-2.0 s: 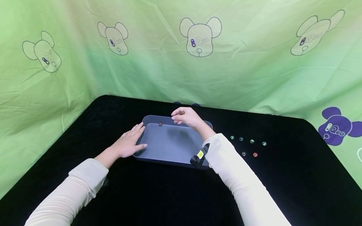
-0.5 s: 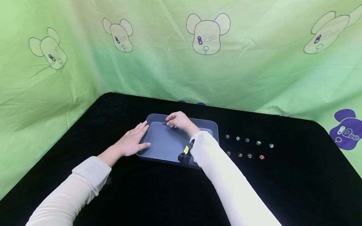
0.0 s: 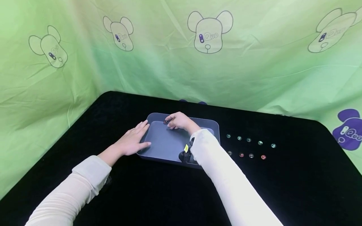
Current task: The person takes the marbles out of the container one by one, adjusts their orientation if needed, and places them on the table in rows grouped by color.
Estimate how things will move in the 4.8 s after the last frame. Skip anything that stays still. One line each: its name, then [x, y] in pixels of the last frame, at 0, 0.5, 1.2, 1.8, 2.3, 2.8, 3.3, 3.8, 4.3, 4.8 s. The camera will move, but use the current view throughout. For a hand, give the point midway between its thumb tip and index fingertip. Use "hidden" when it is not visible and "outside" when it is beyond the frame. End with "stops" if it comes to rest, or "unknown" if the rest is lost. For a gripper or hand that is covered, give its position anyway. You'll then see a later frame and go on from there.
red-orange glass marble: [165, 122] [165, 122] [167, 124] [168, 125] [171, 122] [172, 123] [178, 126] [184, 132] [192, 138] [202, 142]
right hand: [176, 123] [174, 123] [178, 126] [177, 126] [181, 122] [181, 124] [186, 128] [192, 134] [200, 140] [210, 144]

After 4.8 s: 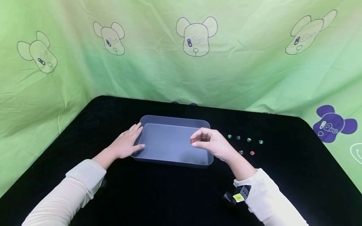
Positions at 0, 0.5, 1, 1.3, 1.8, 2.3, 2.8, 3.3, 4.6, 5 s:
red-orange glass marble: [193, 141] [204, 145] [216, 151] [224, 154] [235, 157] [248, 159] [258, 160] [265, 159] [264, 154] [263, 152]
right hand: [201, 142] [212, 147] [225, 153] [233, 155] [244, 158] [258, 160] [267, 161] [273, 160] [272, 155] [271, 154]

